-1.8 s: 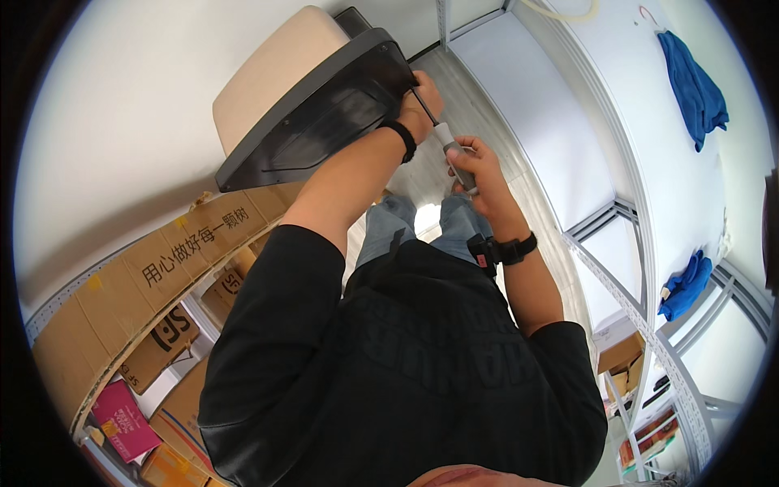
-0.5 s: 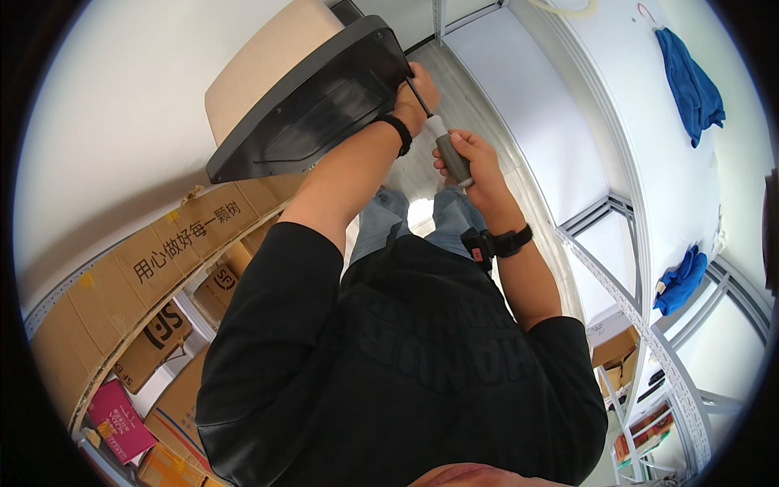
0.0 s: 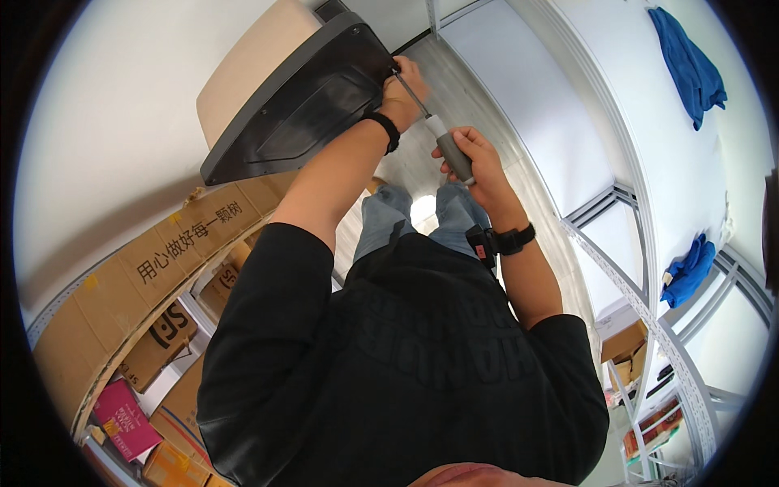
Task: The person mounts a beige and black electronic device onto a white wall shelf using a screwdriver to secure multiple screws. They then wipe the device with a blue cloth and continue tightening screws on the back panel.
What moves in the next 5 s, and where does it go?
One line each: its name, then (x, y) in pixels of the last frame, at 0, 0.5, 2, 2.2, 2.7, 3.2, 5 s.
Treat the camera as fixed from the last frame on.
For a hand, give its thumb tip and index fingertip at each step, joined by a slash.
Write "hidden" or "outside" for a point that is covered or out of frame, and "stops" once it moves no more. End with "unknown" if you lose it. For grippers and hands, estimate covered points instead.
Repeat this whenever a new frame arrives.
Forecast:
left hand: (407, 85)/(403, 76) (406, 88)/(403, 81) (386, 67)/(378, 61) stops
right hand: (458, 131)/(447, 135) (439, 133)/(437, 128) (436, 135)/(445, 133) (438, 133)/(441, 134) (438, 128)/(437, 130) (439, 127)/(435, 127) (449, 141)/(446, 137)

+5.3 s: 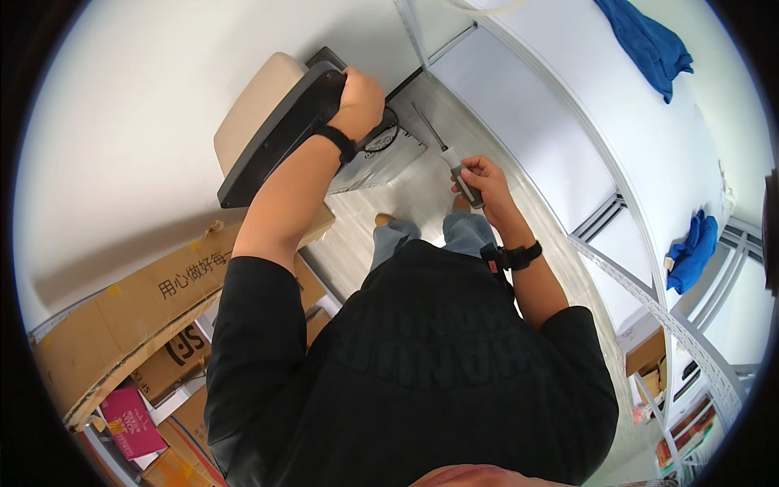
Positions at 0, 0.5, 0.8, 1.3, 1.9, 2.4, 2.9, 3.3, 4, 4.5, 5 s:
grey-handled screwdriver: (452, 159) (508, 156) (528, 175) (629, 185) (666, 193) (667, 193) (670, 200) (672, 206) stops
blue cloth: (691, 252) (691, 252) (691, 252) (691, 252) (698, 247) (692, 238) (694, 227) (485, 179) (298, 93) (277, 122) (222, 195)
left hand: (371, 103)/(362, 97) (420, 118)/(419, 109) (498, 163)/(498, 157) (623, 197)/(621, 184) (659, 213)/(659, 186) (661, 210)/(663, 186) (668, 210)/(667, 180) (500, 198)/(486, 143) (244, 210)/(220, 192) (249, 199)/(237, 187) (254, 200)/(245, 187)
right hand: (463, 168)/(460, 164) (518, 169)/(513, 162) (537, 192)/(533, 183) (614, 212)/(629, 200) (683, 244)/(703, 249) (672, 246)/(700, 242) (682, 255)/(704, 220) (487, 227)/(517, 151) (328, 103)/(291, 56) (310, 122)/(268, 98) (247, 201)/(215, 188)

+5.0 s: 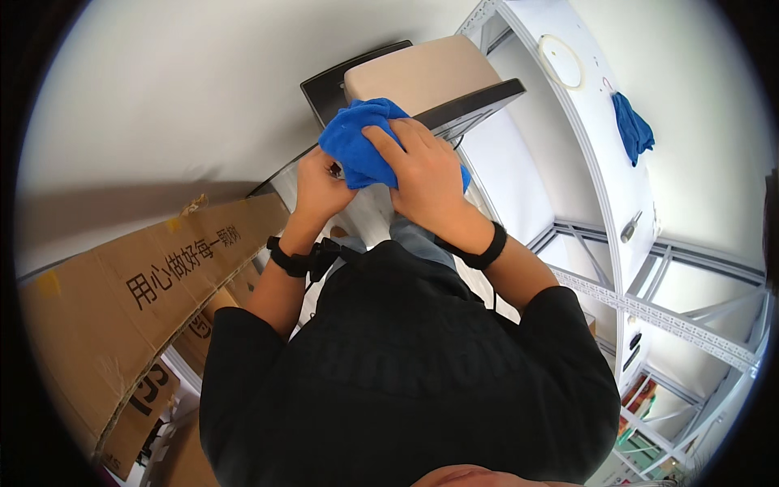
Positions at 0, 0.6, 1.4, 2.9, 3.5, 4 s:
blue cloth: (369, 144) (500, 88) (362, 101) (464, 68) (342, 136) (490, 67)
left hand: (371, 167)/(360, 147) (367, 165)/(359, 146) (385, 160)/(364, 139) (381, 162)/(362, 146) (366, 162)/(359, 132) (373, 163)/(359, 146)
right hand: (401, 164)/(376, 129) (521, 97)/(512, 62) (397, 119)/(374, 79) (480, 99)/(470, 58) (364, 162)/(346, 113) (495, 96)/(495, 55)

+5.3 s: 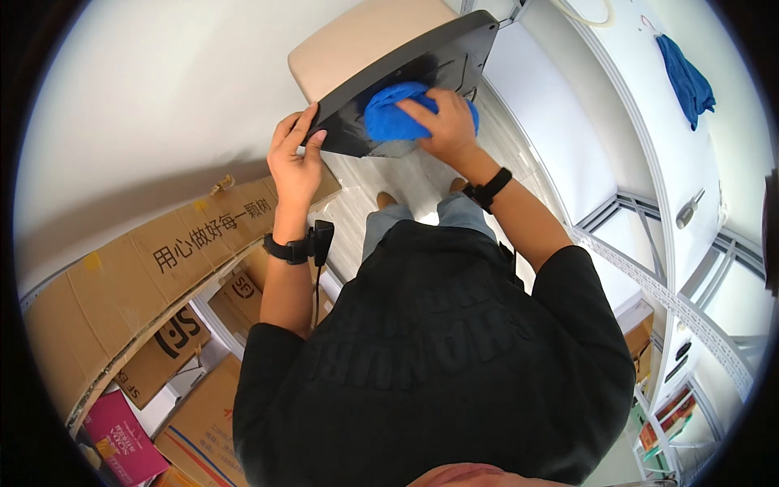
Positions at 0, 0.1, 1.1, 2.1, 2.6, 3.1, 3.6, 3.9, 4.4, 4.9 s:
blue cloth: (404, 112) (433, 96) (396, 147) (449, 103) (396, 148) (385, 157) (447, 122) (473, 107) (508, 123) (632, 170)
left hand: (324, 131)/(315, 103) (323, 131)/(314, 104) (323, 134)/(316, 107) (319, 133)/(311, 105) (325, 135)/(318, 106) (324, 137)/(317, 107) (322, 137)/(313, 109) (319, 135)/(311, 109) (384, 125)/(385, 108) (616, 216)/(621, 156)
right hand: (423, 128)/(402, 103) (447, 114)/(434, 84) (413, 155)/(392, 138) (466, 115)/(463, 81) (412, 153)/(396, 130) (399, 161)/(378, 143) (462, 125)/(458, 101) (486, 115)/(483, 88) (510, 126)/(527, 108) (640, 186)/(642, 173)

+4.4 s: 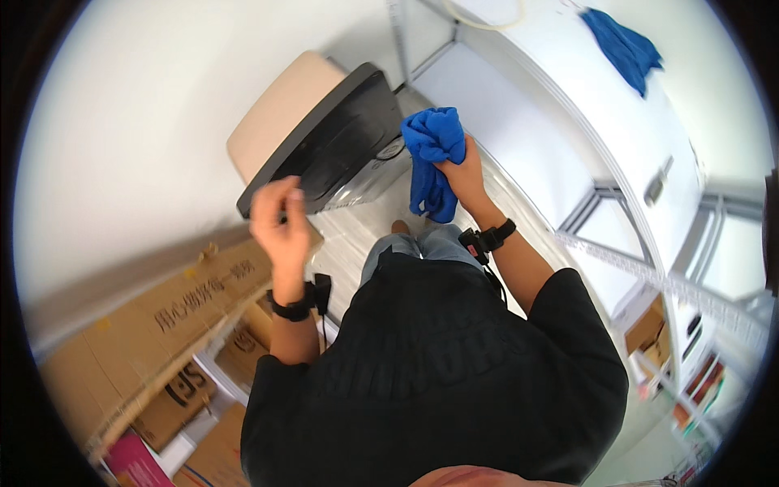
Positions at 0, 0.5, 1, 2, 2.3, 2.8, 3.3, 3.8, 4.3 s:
grey-handled screwdriver: (658, 181) (658, 181) (659, 176) (669, 169) (504, 186) (433, 188) (437, 169) (432, 160) (429, 159)
blue cloth: (432, 156) (568, 164) (644, 148) (647, 151) (647, 151) hidden hidden hidden hidden
left hand: (302, 195)/(299, 180) (559, 218)/(555, 153) (644, 160)/(632, 132) (565, 174)/(564, 160) (465, 196)/(467, 191) (413, 176)/(419, 168) (410, 151)/(417, 143) (407, 141)/(410, 129) (405, 139)/(409, 128)
right hand: (433, 159)/(449, 135) (580, 178)/(584, 163) (653, 186)/(666, 183) (664, 180)/(673, 162) (511, 196)/(506, 177) (444, 201)/(436, 184) (449, 184)/(444, 167) (444, 178)/(440, 162) (442, 176)/(437, 160)

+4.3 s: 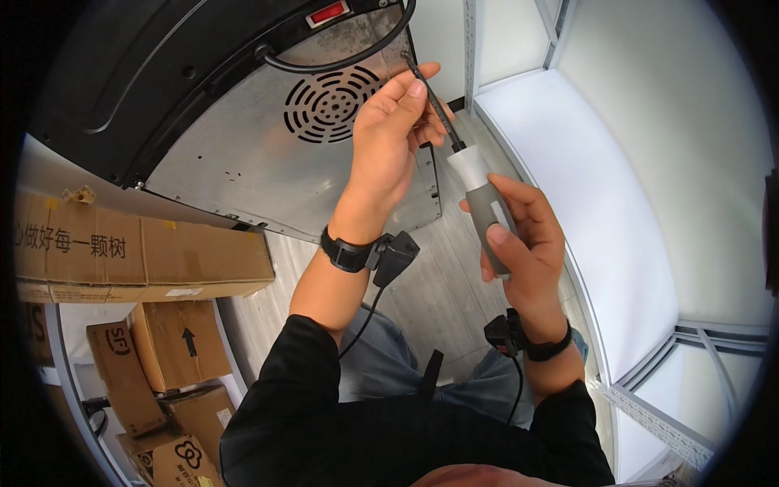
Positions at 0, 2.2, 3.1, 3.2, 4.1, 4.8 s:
grey-handled screwdriver: (470, 169) (448, 174) (448, 173) (450, 177) (463, 174) (468, 180)
left hand: (416, 79)/(439, 71) (431, 81)/(434, 76) (400, 56)/(435, 71) stops
right hand: (492, 228)/(492, 178) (455, 215)/(452, 180) (452, 222)/(464, 175) (455, 224)/(468, 177) (480, 214)/(473, 175) (484, 219)/(479, 178)

